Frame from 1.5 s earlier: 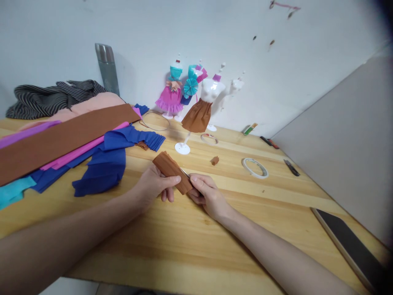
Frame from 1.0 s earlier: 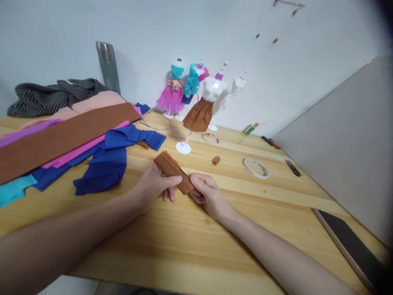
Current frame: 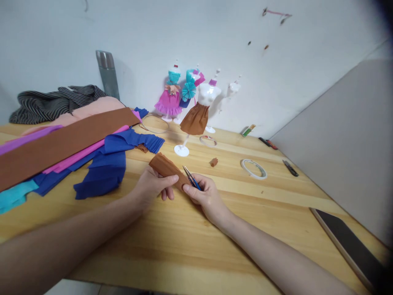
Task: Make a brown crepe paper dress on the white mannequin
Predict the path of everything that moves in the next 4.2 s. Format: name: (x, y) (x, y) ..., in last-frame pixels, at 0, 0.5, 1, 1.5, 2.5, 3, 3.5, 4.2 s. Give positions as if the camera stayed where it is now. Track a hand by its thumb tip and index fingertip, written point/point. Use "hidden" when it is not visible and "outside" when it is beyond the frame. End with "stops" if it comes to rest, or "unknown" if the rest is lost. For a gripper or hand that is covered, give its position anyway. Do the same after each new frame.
folded brown crepe paper piece: (171, 172) (172, 171) (171, 175) (171, 174) (176, 180) stops
left hand: (182, 177)/(178, 182) (177, 168)/(172, 174) (175, 168)/(173, 176) (174, 168)/(172, 176) (177, 174)/(177, 180) stops
right hand: (182, 185)/(188, 191) (183, 184)/(189, 189) (188, 181)/(195, 196) stops

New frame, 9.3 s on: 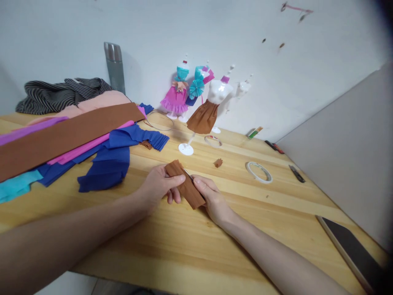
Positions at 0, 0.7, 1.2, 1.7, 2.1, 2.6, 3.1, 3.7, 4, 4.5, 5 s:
folded brown crepe paper piece: (185, 184) (185, 185) (183, 182) (182, 180) (182, 182) (183, 183) (186, 187) (187, 188) (189, 189) stops
left hand: (191, 177)/(183, 181) (192, 178)/(183, 182) (188, 175)/(182, 179) (183, 167)/(179, 174) (182, 167)/(178, 173) (184, 167)/(178, 174) (187, 171)/(181, 179) (188, 173)/(181, 181) stops

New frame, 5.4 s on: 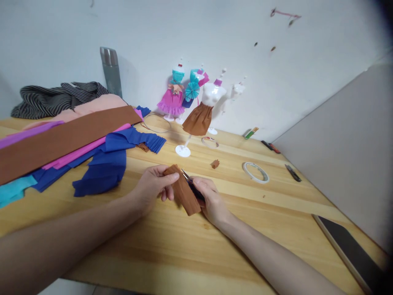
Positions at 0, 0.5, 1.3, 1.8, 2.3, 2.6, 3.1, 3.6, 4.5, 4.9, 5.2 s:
right hand: (191, 178)/(194, 196) (188, 181)/(187, 194) (189, 180)/(186, 194) (189, 181)/(186, 194) (188, 181)/(182, 190) (189, 181)/(184, 192) (189, 181)/(188, 194) (188, 181)/(189, 194) (188, 179)/(183, 190) stops

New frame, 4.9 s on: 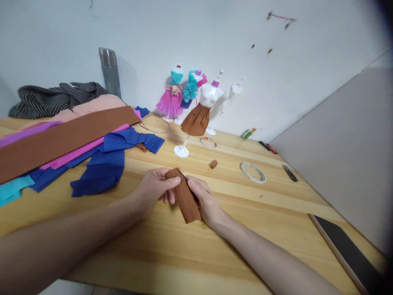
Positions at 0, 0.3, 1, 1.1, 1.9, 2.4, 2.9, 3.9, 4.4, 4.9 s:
folded brown crepe paper piece: (184, 195) (184, 196) (185, 196) (184, 195) (184, 196) (184, 196) (178, 188) (149, 159) (159, 168) (170, 205)
small blue-handled thread snips: (189, 185) (189, 183) (188, 182) (189, 184) (189, 184) (189, 184) (192, 176) (184, 182) (199, 173) (193, 179)
left hand: (186, 179)/(179, 186) (186, 179)/(179, 187) (185, 179)/(180, 186) (185, 178)/(179, 186) (184, 180)/(181, 186) (185, 179)/(180, 186) (178, 171)/(177, 176) (148, 145)/(149, 144) (160, 152)/(158, 151) (185, 192)/(189, 172)
right hand: (187, 178)/(178, 191) (187, 178)/(179, 191) (186, 179)/(182, 191) (187, 178)/(182, 191) (186, 179)/(179, 190) (186, 178)/(184, 191) (190, 177)/(186, 186) (180, 186)/(174, 181) (186, 173)/(190, 185) (178, 188)/(183, 190)

